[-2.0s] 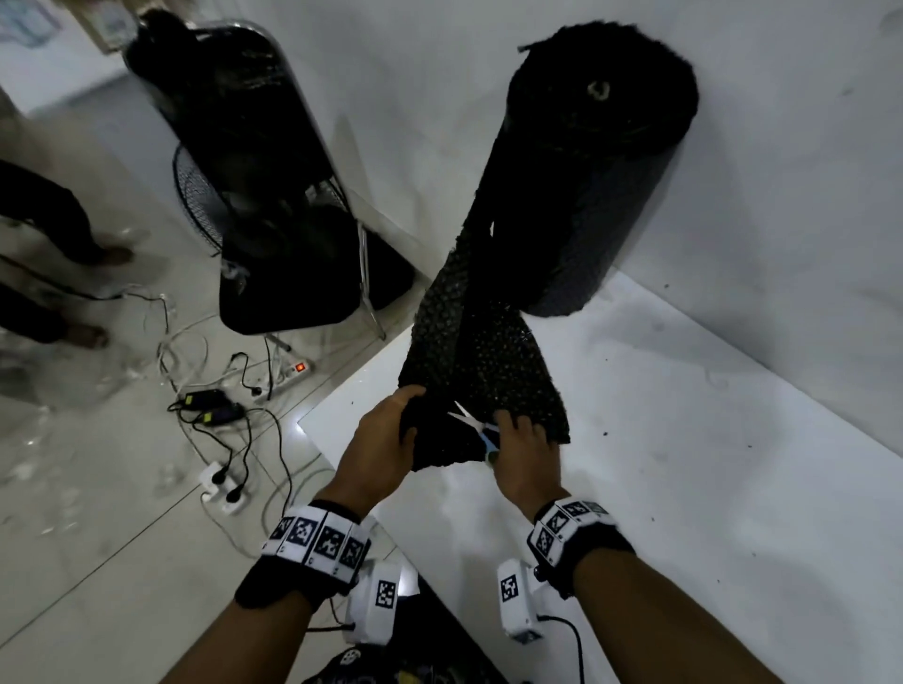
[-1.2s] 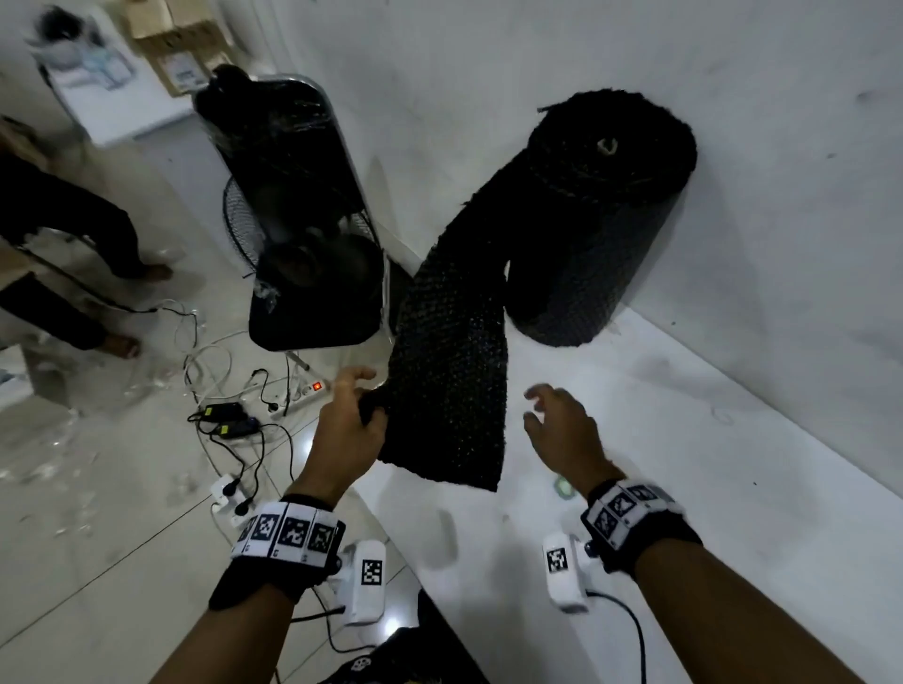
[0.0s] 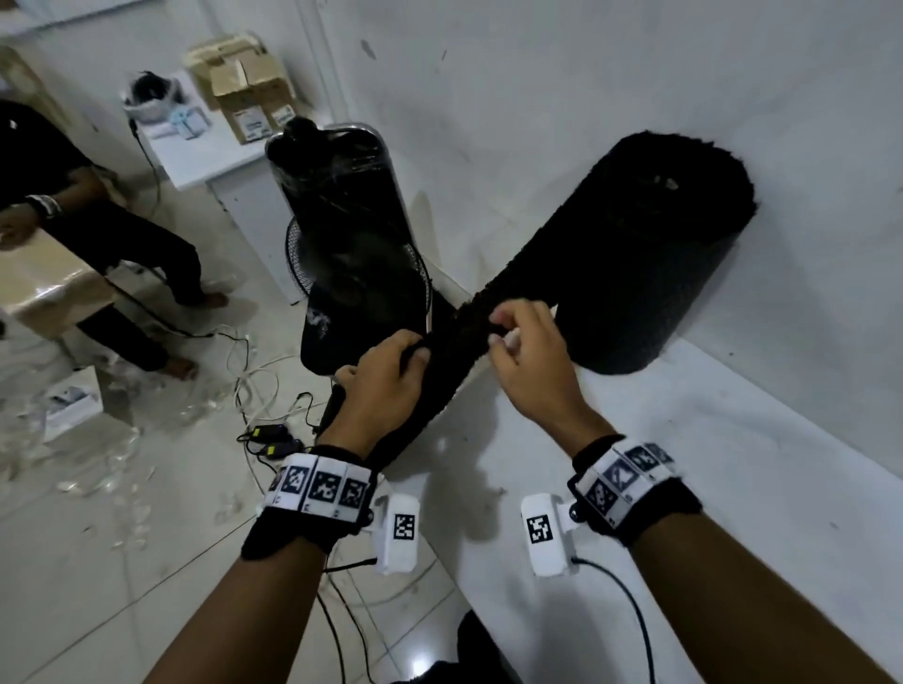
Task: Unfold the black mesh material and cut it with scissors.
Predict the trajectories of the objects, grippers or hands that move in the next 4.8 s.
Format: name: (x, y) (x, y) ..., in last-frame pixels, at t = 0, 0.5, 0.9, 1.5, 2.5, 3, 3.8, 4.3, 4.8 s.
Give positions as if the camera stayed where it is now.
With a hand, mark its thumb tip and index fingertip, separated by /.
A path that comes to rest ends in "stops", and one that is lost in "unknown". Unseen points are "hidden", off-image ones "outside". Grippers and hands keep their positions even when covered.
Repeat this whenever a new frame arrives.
black mesh roll with loose end: (586, 268) (573, 247) (547, 257) (552, 275) (568, 288) (570, 281) (560, 279) (555, 271) (563, 283)
left hand: (421, 345)/(425, 340) (364, 323)/(378, 333) (307, 290)/(310, 301) (346, 370)/(340, 352) (356, 361)/(354, 369) (473, 404)/(473, 350) (422, 356)/(428, 332) (504, 383)/(507, 360) (425, 351)/(431, 326)
right hand: (496, 344)/(493, 325) (412, 366)/(408, 364) (443, 386)/(441, 380) (558, 400)/(585, 377) (592, 413)/(594, 412) (601, 397)/(605, 407) (532, 392)/(550, 373) (536, 408)/(539, 394) (591, 402)/(590, 401)

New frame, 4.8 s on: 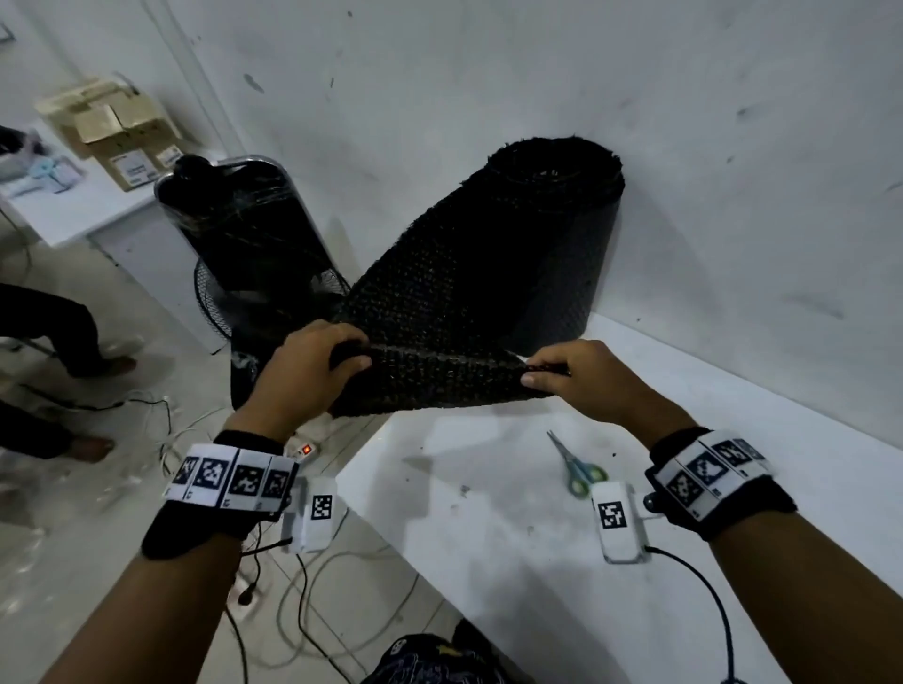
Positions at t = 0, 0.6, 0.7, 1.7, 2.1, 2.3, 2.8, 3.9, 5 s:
blue-handled scissors: (574, 465) (574, 465) (573, 464) (558, 457) (541, 478) (532, 467) (529, 455) (516, 434) (514, 419)
left hand: (363, 362)/(364, 338) (457, 396)/(454, 386) (456, 407)/(455, 394) (445, 418)/(446, 404) (442, 419)/(452, 404) (442, 413)/(449, 400) (444, 412)/(452, 399) (451, 406)/(460, 392) (461, 409)/(463, 390)
right hand: (526, 378)/(525, 379) (565, 415)/(565, 414) (586, 467)/(583, 461) (569, 486)/(560, 463) (548, 506)/(527, 483) (542, 492)/(517, 474) (540, 480)/(518, 467) (526, 459)/(515, 453) (519, 446)/(508, 443)

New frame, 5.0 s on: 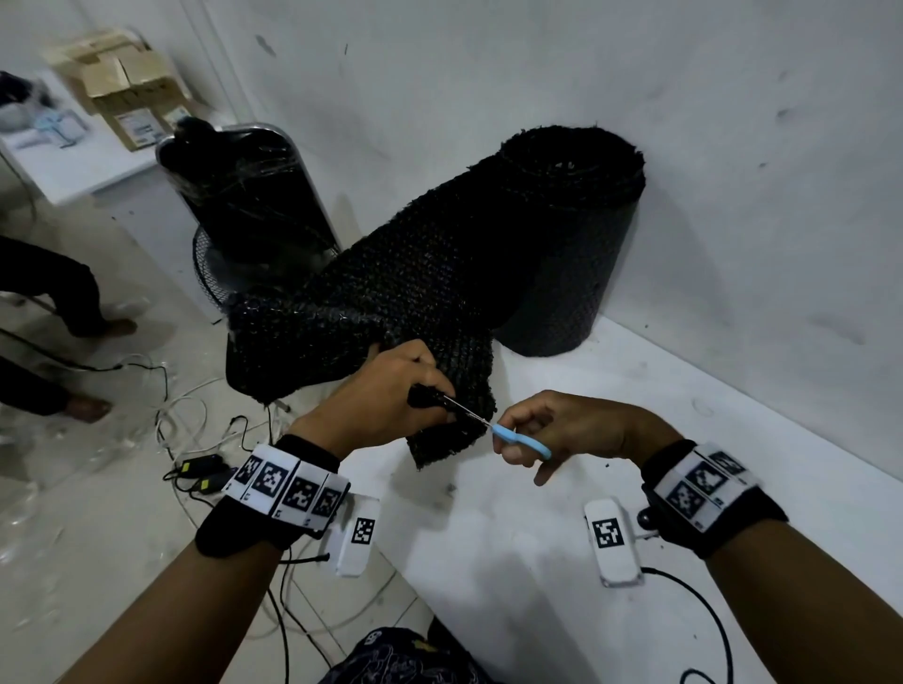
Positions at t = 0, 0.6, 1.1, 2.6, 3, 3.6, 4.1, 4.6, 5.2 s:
blue-handled scissors: (502, 432) (500, 428) (497, 419) (501, 403) (507, 403) (508, 402) (500, 398) (510, 400) (510, 396)
left hand: (450, 413)/(454, 393) (462, 412)/(458, 391) (473, 415)/(466, 386) (465, 395)/(460, 377) (483, 401)/(474, 376) (469, 397)/(461, 375) (479, 401)/(478, 384) (466, 398)/(464, 381) (486, 394)/(477, 377)
right hand: (506, 458)/(496, 454) (509, 453)/(492, 447) (501, 450)/(492, 440) (504, 432)/(495, 424) (513, 431)/(501, 424) (515, 431)/(503, 424) (505, 425)/(492, 418) (518, 432)/(503, 423) (515, 424)/(502, 417)

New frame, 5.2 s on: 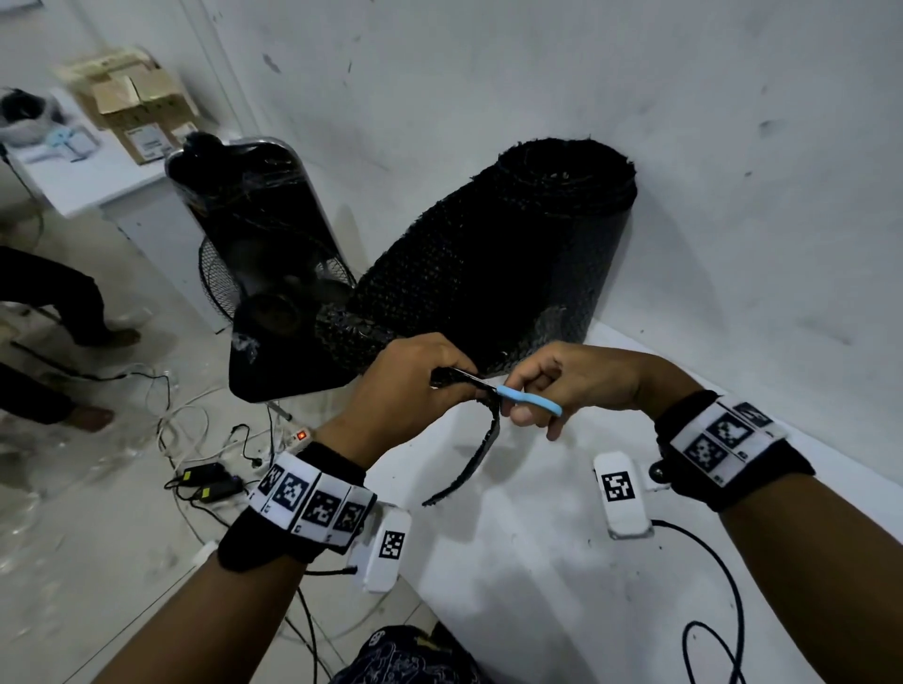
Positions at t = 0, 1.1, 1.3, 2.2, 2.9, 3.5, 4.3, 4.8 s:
left hand: (485, 392)/(476, 375) (473, 388)/(465, 374) (481, 396)/(474, 382) (481, 393)/(474, 378) (464, 393)/(460, 362) (469, 392)/(466, 372) (459, 386)/(445, 325) (447, 381)/(430, 322)
right hand: (513, 419)/(500, 413) (504, 415)/(493, 413) (505, 419)/(492, 414) (518, 418)/(504, 416) (530, 428)/(518, 425) (500, 418)/(491, 417) (497, 409)/(484, 412) (505, 411)/(489, 417)

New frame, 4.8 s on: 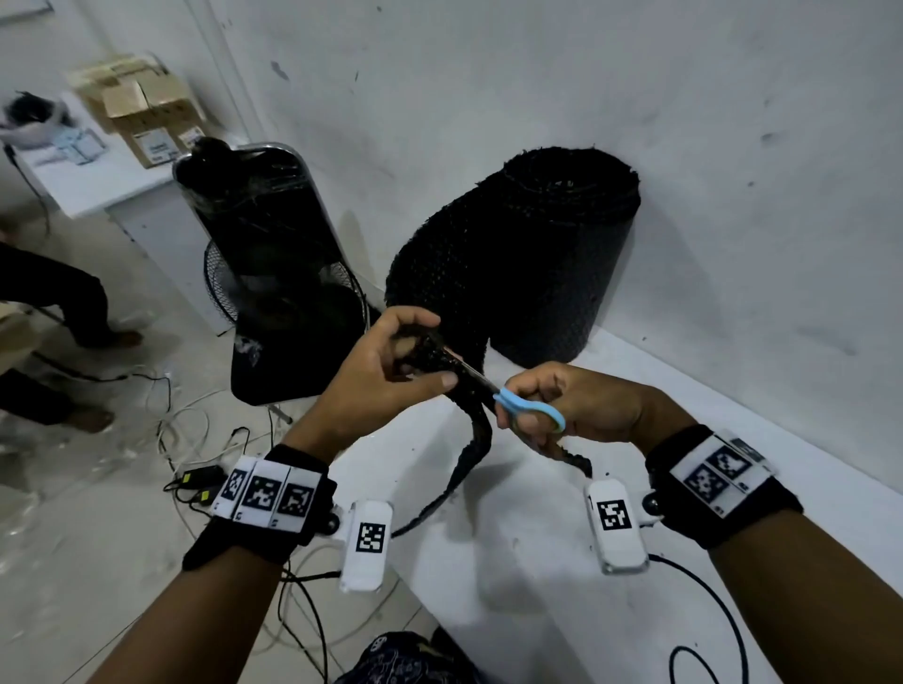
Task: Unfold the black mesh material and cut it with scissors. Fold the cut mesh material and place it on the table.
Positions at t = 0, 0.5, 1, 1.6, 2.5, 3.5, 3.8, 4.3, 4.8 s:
blue-handled scissors: (508, 398) (498, 391) (516, 369) (497, 498) (502, 499) (522, 520) (528, 526) stops
black mesh piece: hidden hidden (450, 477) (425, 505) (422, 506) (542, 561) (713, 597) outside outside
left hand: (453, 384)/(437, 325) (461, 387)/(437, 320) (470, 412)/(464, 393) (409, 445)/(424, 428) (429, 434)/(449, 413) (571, 437)/(580, 403) (657, 488)/(611, 405) (859, 638)/(768, 620) outside/(854, 626)
right hand: (512, 414)/(496, 421) (496, 401)/(482, 413) (510, 395)/(508, 392) (490, 526)/(515, 512) (485, 503)/(493, 470) (558, 521)/(558, 496) (803, 601)/(790, 572) outside outside

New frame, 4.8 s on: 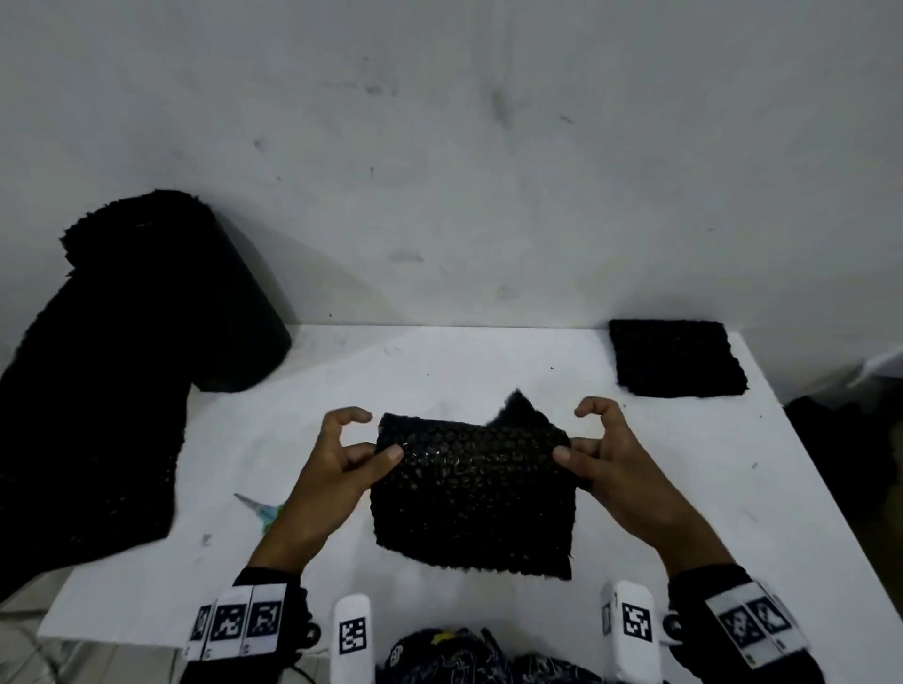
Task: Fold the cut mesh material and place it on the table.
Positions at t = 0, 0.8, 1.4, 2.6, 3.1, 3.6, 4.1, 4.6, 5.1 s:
black mesh piece: (476, 491) (494, 433) (502, 434) (693, 356) (672, 360) (677, 352) (672, 352) (672, 354) (687, 337)
left hand: (396, 449)/(378, 422) (424, 381)/(400, 370) (454, 432)/(446, 381) (662, 361)/(646, 319) (648, 356)/(633, 321) (694, 373)/(672, 344) (696, 369)/(651, 326) (697, 363)/(642, 329) (677, 341)/(648, 320)
right hand: (556, 454)/(568, 419) (558, 423)/(581, 385) (560, 429)/(554, 383) (744, 363)/(742, 331) (715, 361)/(707, 334) (676, 346)/(669, 338) (693, 344)/(693, 330) (695, 342)/(700, 331) (709, 335)/(703, 332)

